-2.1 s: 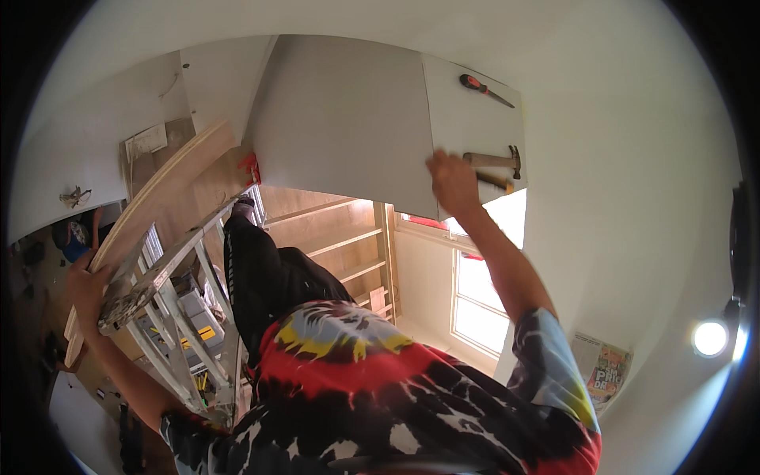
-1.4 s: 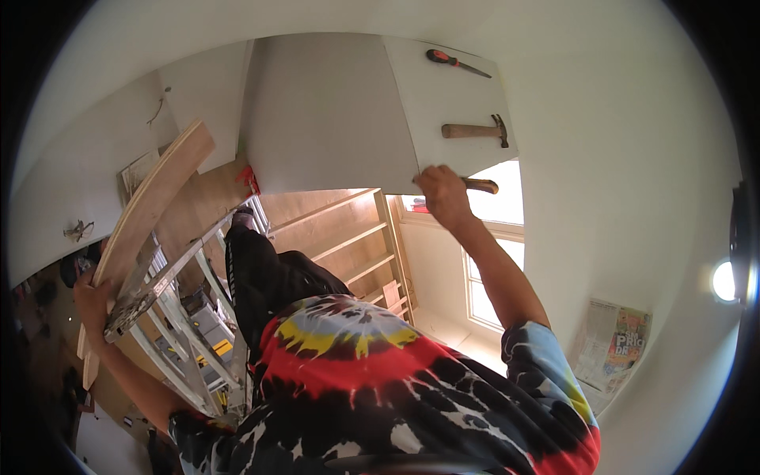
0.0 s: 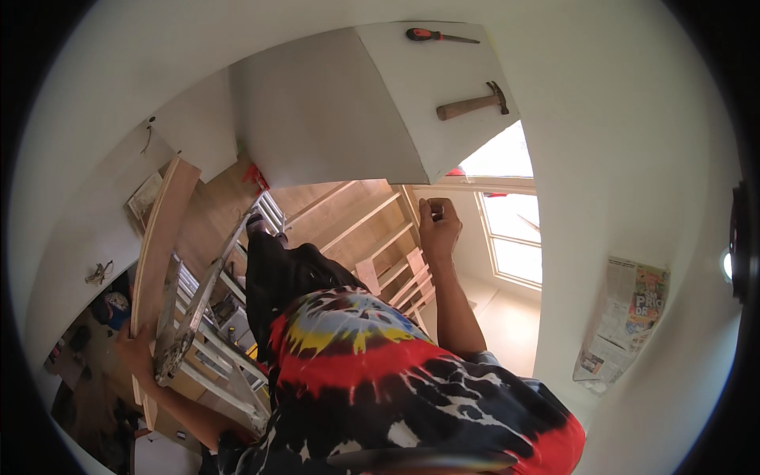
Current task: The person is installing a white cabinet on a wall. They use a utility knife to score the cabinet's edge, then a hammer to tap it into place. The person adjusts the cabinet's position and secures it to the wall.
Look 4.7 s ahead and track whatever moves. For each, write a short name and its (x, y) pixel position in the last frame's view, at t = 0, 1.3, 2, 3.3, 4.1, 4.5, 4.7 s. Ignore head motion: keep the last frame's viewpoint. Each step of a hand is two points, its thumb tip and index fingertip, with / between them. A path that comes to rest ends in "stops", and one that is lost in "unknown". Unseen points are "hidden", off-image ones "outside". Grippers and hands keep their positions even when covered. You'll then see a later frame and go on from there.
long plywood plank: (153, 267) (154, 284) (152, 282) (117, 272) (124, 253) (133, 245) (137, 248)
black and yellow utility knife: (437, 211) (458, 111) (464, 113) (442, 123) (490, 122) (505, 102) (494, 81)
left hand: (142, 327)/(133, 317) (148, 334)/(140, 327) (147, 339)/(138, 332) (124, 346)/(115, 336) (128, 340)/(114, 327) stops
right hand: (423, 201)/(431, 199) (445, 113)/(464, 100) (455, 115)/(470, 104) (450, 140)/(462, 129) (481, 133)/(477, 132) (489, 95)/(488, 104) (472, 86)/(483, 93)

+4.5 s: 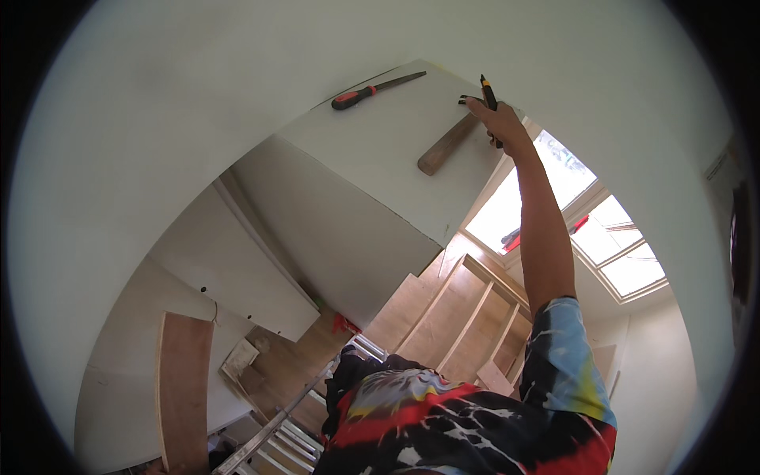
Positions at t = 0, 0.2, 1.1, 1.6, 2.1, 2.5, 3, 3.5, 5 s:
long plywood plank: (184, 392) (189, 395) (188, 376) (181, 394) (175, 411) (153, 362) (152, 373) (215, 406) (207, 423)
black and yellow utility knife: (490, 102) (471, 95) (366, 99) (291, 113) (321, 127) (292, 120) (315, 128) (169, 353) (269, 404)
claw hammer with wooden handle: (451, 140) (452, 141) (365, 110) (391, 107) (431, 121) (388, 89) (418, 106) (188, 364) (269, 410)
metal file with red and black handle: (375, 89) (375, 89) (384, 105) (388, 113) (384, 111) (380, 109) (412, 127) (300, 345) hidden
left hand: (182, 469)/(167, 456) (182, 469)/(167, 456) (165, 429)/(152, 420) (159, 399)/(147, 390) (171, 464)/(164, 462) (136, 406)/(126, 408) (152, 434)/(142, 436) (188, 459)/(175, 448) (176, 438)/(168, 428)
right hand: (469, 107)/(481, 119) (457, 116)/(474, 115) (357, 111)/(353, 106) (333, 98)/(335, 98) (331, 123)/(334, 118) (316, 126)/(316, 108) (333, 137)/(338, 127) (208, 346)/(200, 333) (314, 410)/(305, 391)

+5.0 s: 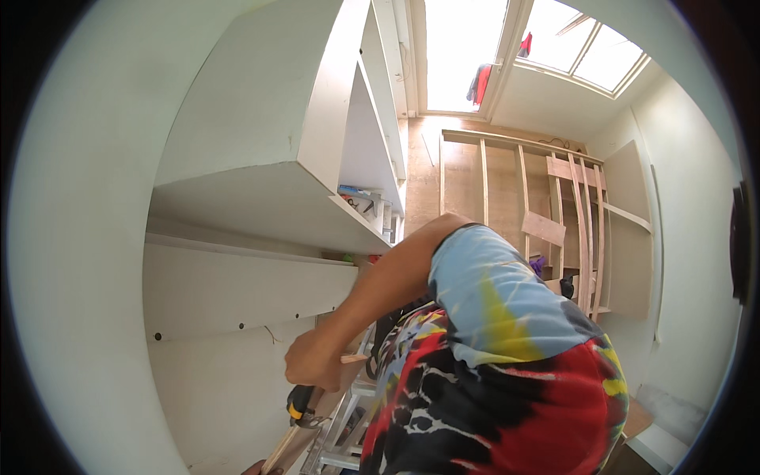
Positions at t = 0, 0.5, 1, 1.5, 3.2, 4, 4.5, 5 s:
long plywood plank: (289, 439) (324, 365) (357, 245) (455, 268) (505, 297) (502, 291) (513, 283) (532, 267)
black and yellow utility knife: (299, 400) (377, 338) (382, 300) (454, 302) hidden hidden hidden hidden
claw hammer with wooden handle: (315, 401) (424, 230) (461, 197) (547, 279) (475, 316) (473, 304) (486, 298) (509, 286)
metal file with red and black handle: hidden (442, 214) (492, 162) (568, 281) (471, 308) (471, 295) (485, 292) (504, 279)
left hand: (272, 467)/(264, 463) (297, 395)/(293, 379) (300, 157)/(279, 138) (296, 157)/(275, 144) (308, 233)/(302, 212) (316, 240)/(310, 229) (340, 237)/(335, 230) (376, 236)/(371, 230)
right hand: (339, 384)/(324, 372) (409, 312)/(392, 306) (428, 276)/(418, 268) (484, 310)/(483, 301) (510, 311)/(506, 312) (501, 307)/(497, 305) (514, 293)/(512, 293) (536, 283)/(533, 283)

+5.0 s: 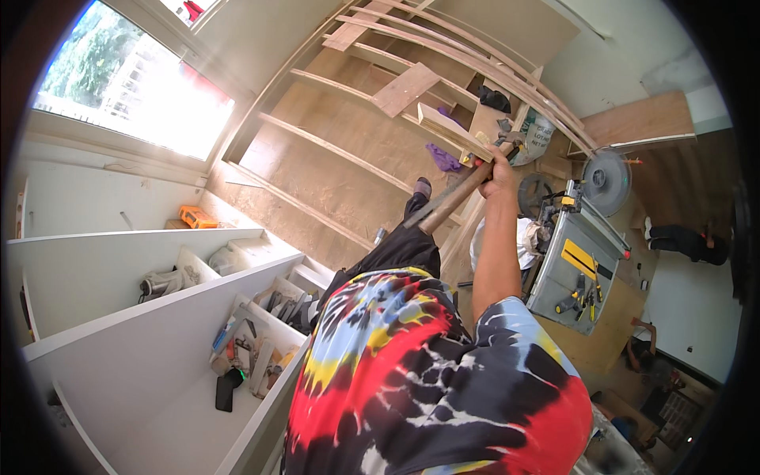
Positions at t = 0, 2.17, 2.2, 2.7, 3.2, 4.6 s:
claw hammer with wooden handle: (465, 190) (393, 139) (394, 140) (433, 180) (489, 220) (588, 243)
metal file with red and black handle: (449, 192) (386, 131) (387, 133) (437, 177) (499, 221) hidden
left hand: (269, 380)/(260, 377) (325, 140)/(325, 137) (336, 128)/(337, 123) (403, 180)/(407, 174) (470, 217)/(473, 214) (574, 242)/(587, 237)
right hand: (486, 141)/(482, 146) (406, 126)/(404, 128) (408, 128)/(405, 130) (439, 172)/(434, 174) (505, 218)/(502, 221) (411, 266)/(406, 268)

